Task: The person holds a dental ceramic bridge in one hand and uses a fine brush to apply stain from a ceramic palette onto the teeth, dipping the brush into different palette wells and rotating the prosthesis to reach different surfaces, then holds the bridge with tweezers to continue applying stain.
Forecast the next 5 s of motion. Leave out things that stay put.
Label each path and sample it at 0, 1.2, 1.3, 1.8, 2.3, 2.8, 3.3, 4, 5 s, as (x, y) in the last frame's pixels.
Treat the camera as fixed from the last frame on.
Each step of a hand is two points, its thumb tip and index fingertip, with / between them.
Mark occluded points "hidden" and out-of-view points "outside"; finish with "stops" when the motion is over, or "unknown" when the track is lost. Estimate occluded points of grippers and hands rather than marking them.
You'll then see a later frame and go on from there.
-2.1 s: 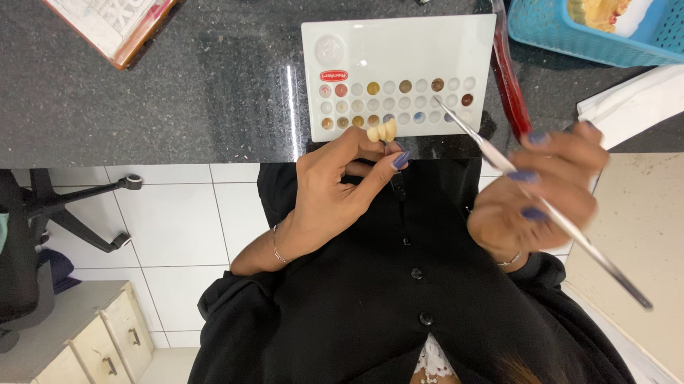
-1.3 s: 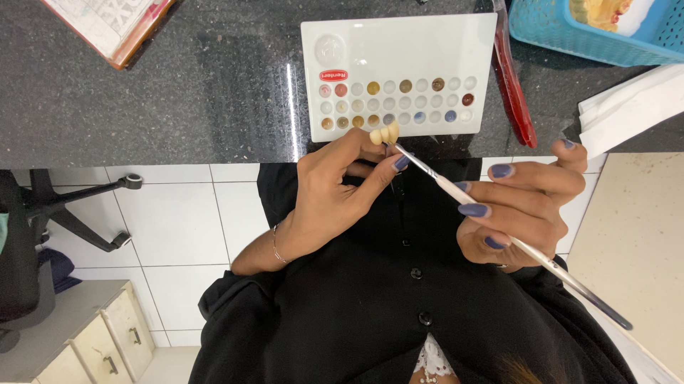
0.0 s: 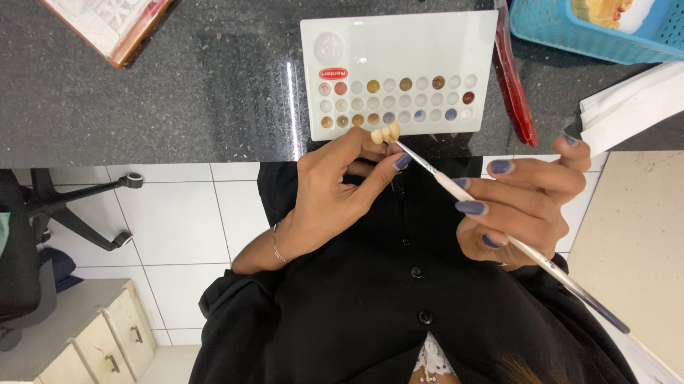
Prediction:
fine white brush with dark end: (509, 236) (514, 240) (532, 232) (514, 170) (540, 181) (516, 235) (517, 237) (563, 193) (551, 211)
right hand: (494, 235)/(472, 212) (490, 230)/(466, 202) (516, 233)/(490, 204) (477, 146)/(465, 127) (516, 175)/(501, 150) (487, 228)/(470, 202) (490, 231)/(467, 204) (515, 190)/(521, 162) (522, 203)/(529, 188)

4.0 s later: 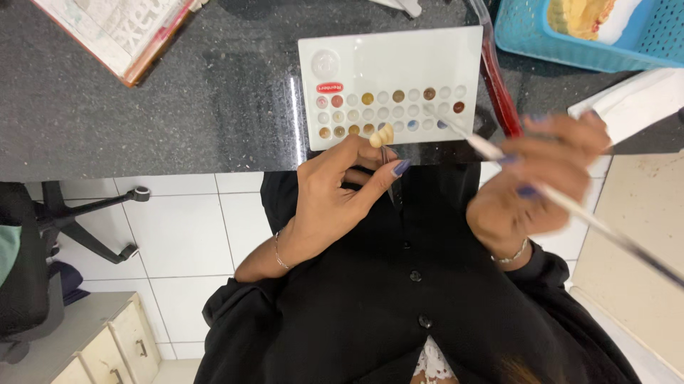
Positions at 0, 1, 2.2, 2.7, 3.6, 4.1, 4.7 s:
fine white brush with dark end: (553, 194) (543, 212) (511, 249) (504, 257) (509, 246) (507, 242) (512, 241)
right hand: (506, 192)/(512, 165) (515, 205)/(521, 190) (485, 236)/(478, 221) (476, 252)/(475, 228) (482, 237)/(477, 218) (484, 238)/(479, 215) (493, 238)/(490, 216)

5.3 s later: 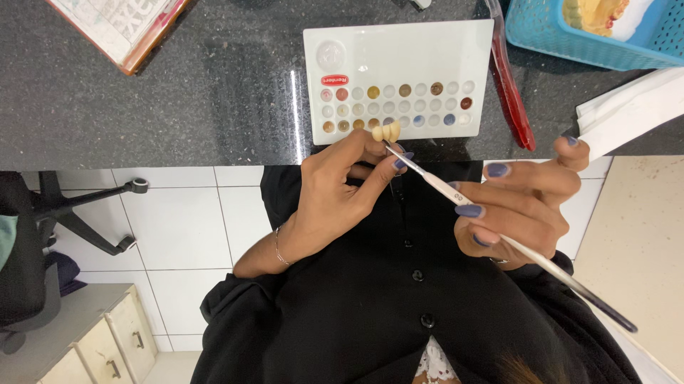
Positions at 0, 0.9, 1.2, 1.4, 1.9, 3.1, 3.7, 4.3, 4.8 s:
fine white brush with dark end: (507, 237) (506, 245) (506, 241) (512, 250) (508, 259) (504, 256) (498, 252) (504, 247) (661, 149)
right hand: (481, 228)/(473, 209) (488, 242)/(482, 219) (487, 240)/(481, 216) (493, 243)/(486, 222) (485, 253)/(479, 225) (480, 248)/(477, 225) (474, 251)/(469, 224) (482, 239)/(473, 217) outside/(664, 172)

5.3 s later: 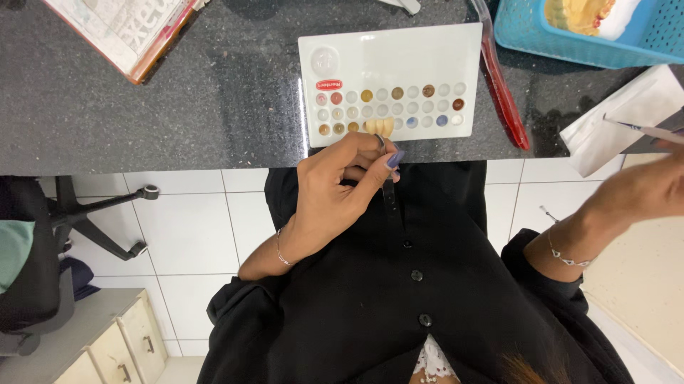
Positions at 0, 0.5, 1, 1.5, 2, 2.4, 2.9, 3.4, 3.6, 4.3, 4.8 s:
fine white brush with dark end: (668, 135) (658, 123) (513, 174) (534, 161) (529, 161) (526, 168) (534, 226) (525, 221) (531, 225) (522, 221) (528, 229)
right hand: outside/(667, 150) outside/(660, 116) (475, 140)/(477, 120) (456, 128)/(452, 117) (450, 124)/(450, 112) (454, 126)/(453, 116) (481, 211)/(477, 191) (462, 195)/(462, 179) (463, 199)/(462, 183) (460, 195)/(460, 180) (464, 202)/(461, 186)

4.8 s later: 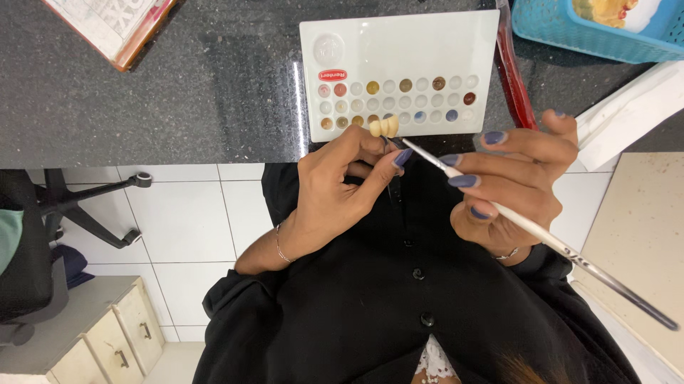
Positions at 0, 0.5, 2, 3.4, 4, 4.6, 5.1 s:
fine white brush with dark end: (535, 229) (529, 233) (530, 233) (516, 219) (511, 219) (519, 224) (504, 217)
right hand: (471, 200)/(467, 183) (459, 197)/(452, 180) (457, 198)/(453, 181) (460, 189)/(458, 176) (461, 192)/(458, 178) (466, 196)/(463, 179) (457, 191)/(454, 177)

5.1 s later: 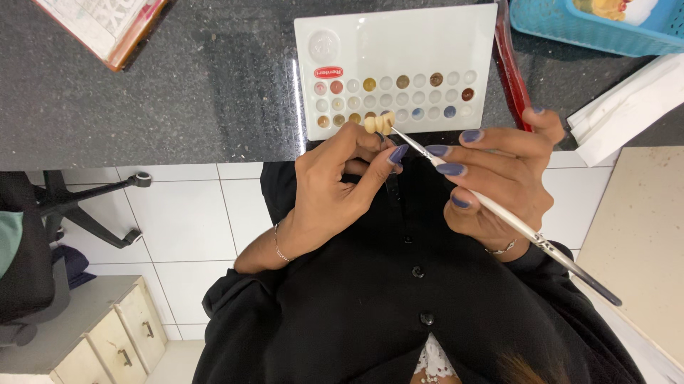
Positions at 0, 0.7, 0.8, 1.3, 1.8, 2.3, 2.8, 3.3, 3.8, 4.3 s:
fine white brush with dark end: (503, 213) (515, 227) (509, 219) (523, 155) (523, 144) (534, 128) (538, 145) (549, 153) (542, 153) (538, 164)
ceramic dental bridge: (378, 124) (381, 123) (382, 123) (380, 125) (418, 148) (433, 177) (424, 175) (432, 169) (426, 153) (406, 128)
curved metal tweezers: (391, 174) (391, 173) (392, 173) (389, 176) (377, 175) (375, 191) (371, 184) (376, 175) (370, 169) (360, 158)
left hand: (392, 152)/(379, 151) (394, 150)/(382, 147) (395, 151)/(383, 148) (388, 151)/(385, 149) (396, 171)/(402, 154) (380, 197)/(403, 175) (379, 183)/(392, 170) (382, 179)/(393, 164) (378, 171)/(387, 156) (371, 157)/(373, 141)
right hand: (456, 187)/(453, 174) (456, 193)/(455, 181) (457, 190)/(459, 178) (485, 134)/(497, 127) (505, 148)/(506, 123) (517, 143)/(534, 109) (503, 131)/(506, 107) (491, 141)/(496, 117) (484, 137)/(489, 116) (491, 142)/(500, 128)

